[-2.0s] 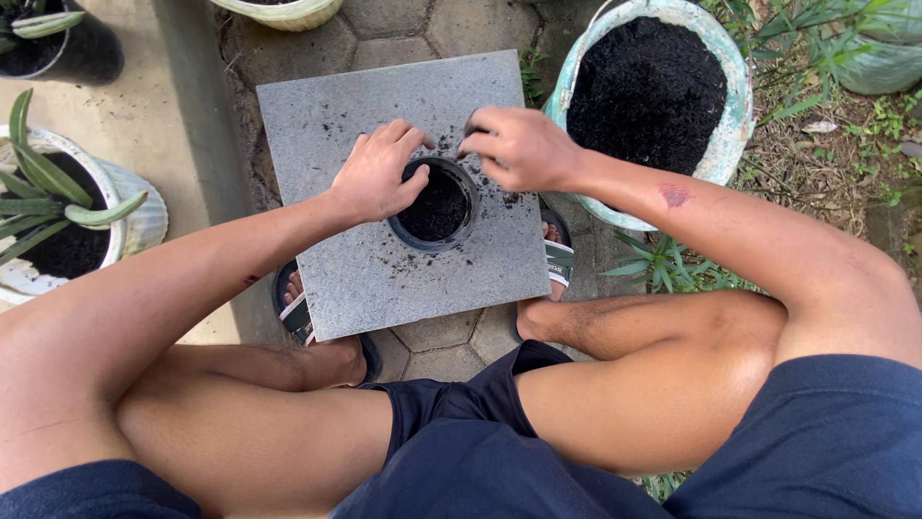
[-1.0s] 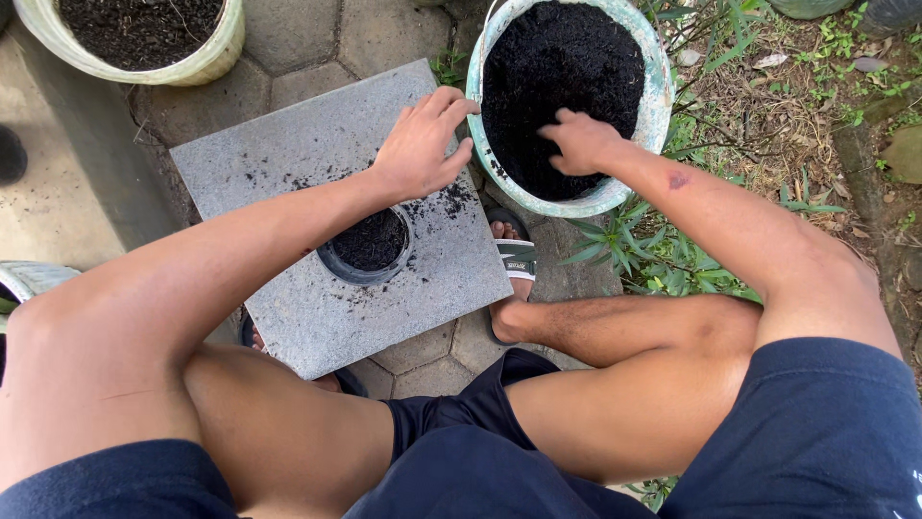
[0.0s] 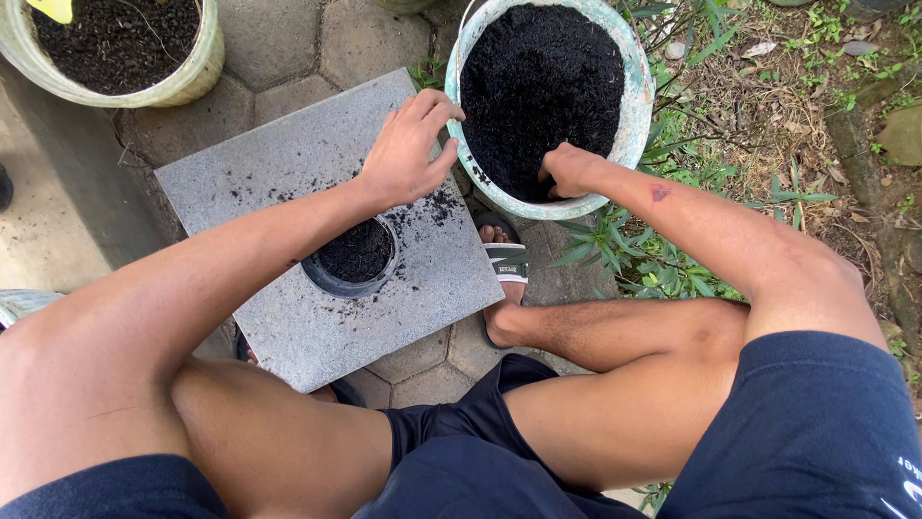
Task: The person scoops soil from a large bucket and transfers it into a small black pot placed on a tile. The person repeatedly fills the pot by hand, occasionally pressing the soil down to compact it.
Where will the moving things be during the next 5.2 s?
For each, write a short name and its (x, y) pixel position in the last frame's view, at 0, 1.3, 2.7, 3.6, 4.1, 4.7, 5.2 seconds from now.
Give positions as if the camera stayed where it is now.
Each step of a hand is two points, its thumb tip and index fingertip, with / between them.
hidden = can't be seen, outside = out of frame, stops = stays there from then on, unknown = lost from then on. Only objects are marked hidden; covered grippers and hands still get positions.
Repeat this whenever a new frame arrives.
handful of dark soil: hidden (488, 116) (323, 224) (323, 236) hidden hidden hidden
left hand: (452, 139)/(461, 120) (365, 167)/(371, 153) (272, 229)/(274, 220) (296, 242)/(299, 232) (299, 254)/(286, 249) (288, 244)/(284, 249) (291, 241)/(288, 250)
right hand: (550, 195)/(540, 180) (490, 121)/(480, 104) (335, 233)/(328, 229) (345, 243)/(336, 234) (351, 248)/(336, 240) (368, 266)/(346, 266) (357, 249)/(338, 241)

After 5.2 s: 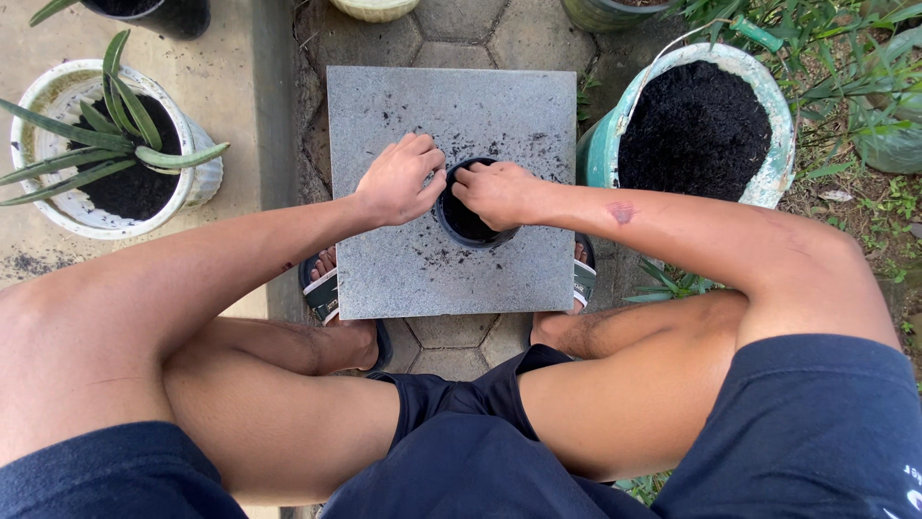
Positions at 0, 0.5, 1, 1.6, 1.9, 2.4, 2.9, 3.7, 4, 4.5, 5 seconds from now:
left hand: (443, 172)/(433, 178) (436, 188)/(429, 183) (437, 188)/(428, 184) (437, 189)/(427, 185) (438, 188)/(429, 184) (437, 189)/(428, 185) (437, 189)/(428, 185) (444, 174)/(440, 165) (462, 144)/(462, 135) (574, 148)/(571, 147) (550, 147)/(551, 145)
right hand: (480, 206)/(467, 192) (487, 225)/(458, 202) (492, 227)/(463, 213) (489, 204)/(458, 191) (498, 192)/(493, 184) (496, 195)/(496, 193) (492, 203)/(499, 204) (481, 200)/(489, 203) (489, 200)/(500, 201) (650, 216)/(642, 200) (633, 234)/(634, 221)

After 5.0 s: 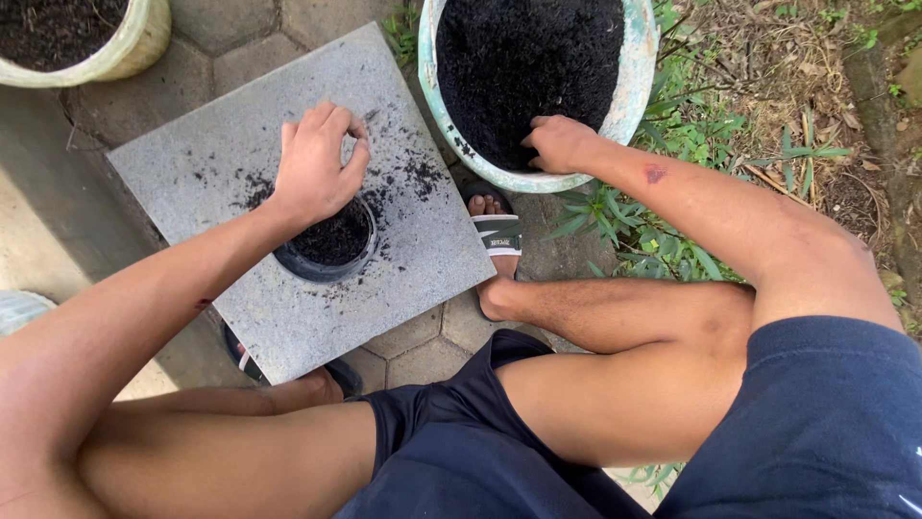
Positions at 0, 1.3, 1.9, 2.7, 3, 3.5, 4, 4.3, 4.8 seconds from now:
handful of dark soil: hidden (534, 95) (296, 224) (302, 213) (306, 215) (297, 226) hidden hidden hidden
left hand: (360, 144)/(359, 142) (320, 158)/(320, 163) (218, 221)/(224, 224) (217, 230)/(229, 236) (222, 229)/(234, 233) (229, 231)/(234, 235) (235, 229)/(236, 234) (249, 196)/(254, 203) (395, 168)/(393, 163)
right hand: (530, 164)/(527, 149) (532, 98)/(520, 89) (299, 234)/(281, 223) (309, 224)/(288, 216) (307, 228)/(298, 222) (303, 232)/(294, 233) (304, 234)/(291, 232) (390, 139)/(380, 139) (528, 165)/(519, 142)

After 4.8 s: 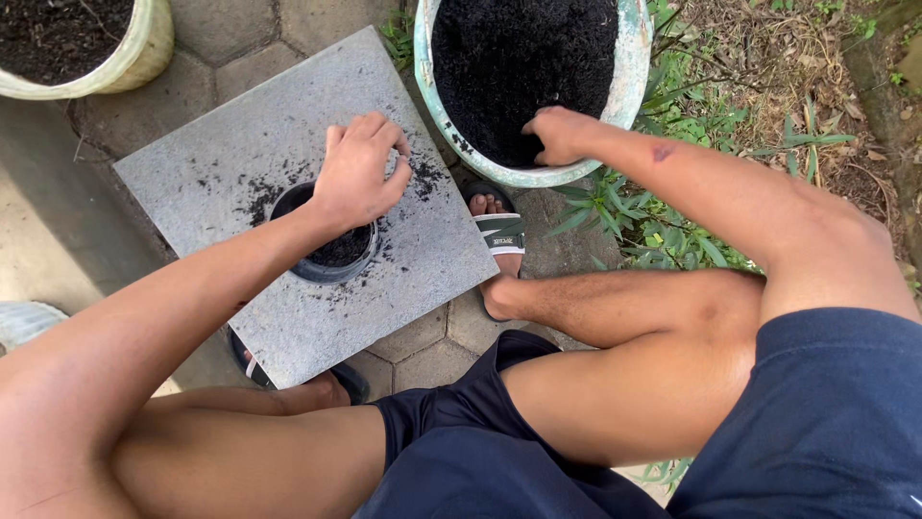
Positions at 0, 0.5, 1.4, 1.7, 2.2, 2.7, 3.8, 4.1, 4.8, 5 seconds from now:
handful of dark soil: hidden hidden (539, 97) (472, 65) (293, 215) (290, 212) (299, 207) hidden hidden hidden
left hand: (403, 163)/(400, 158) (402, 150)/(402, 146) (374, 151)/(376, 151) (302, 166)/(303, 167) (210, 231)/(218, 237) (217, 240)/(223, 242) (233, 237)/(233, 237) (236, 236)/(238, 235) (278, 247)/(274, 268) (281, 247)/(276, 268)
right hand: (533, 159)/(524, 137) (529, 160)/(523, 146) (539, 104)/(526, 95) (473, 68)/(458, 56) (296, 230)/(285, 224) (296, 230)/(278, 217) (291, 214)/(296, 214) (305, 234)/(306, 230) (355, 246)/(351, 243) (339, 246)/(339, 241)

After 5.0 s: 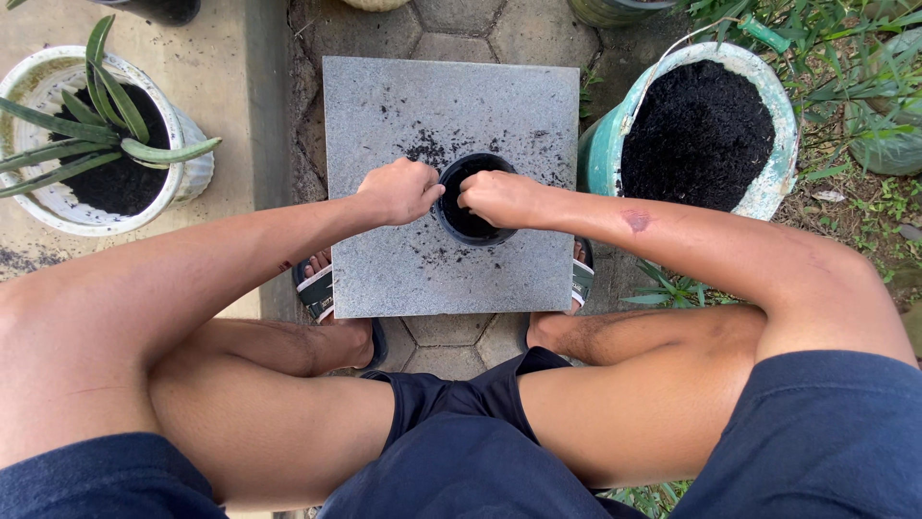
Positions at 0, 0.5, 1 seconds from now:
right hand: (470, 213)/(469, 209) (463, 189)/(462, 190) (487, 182)/(486, 185)

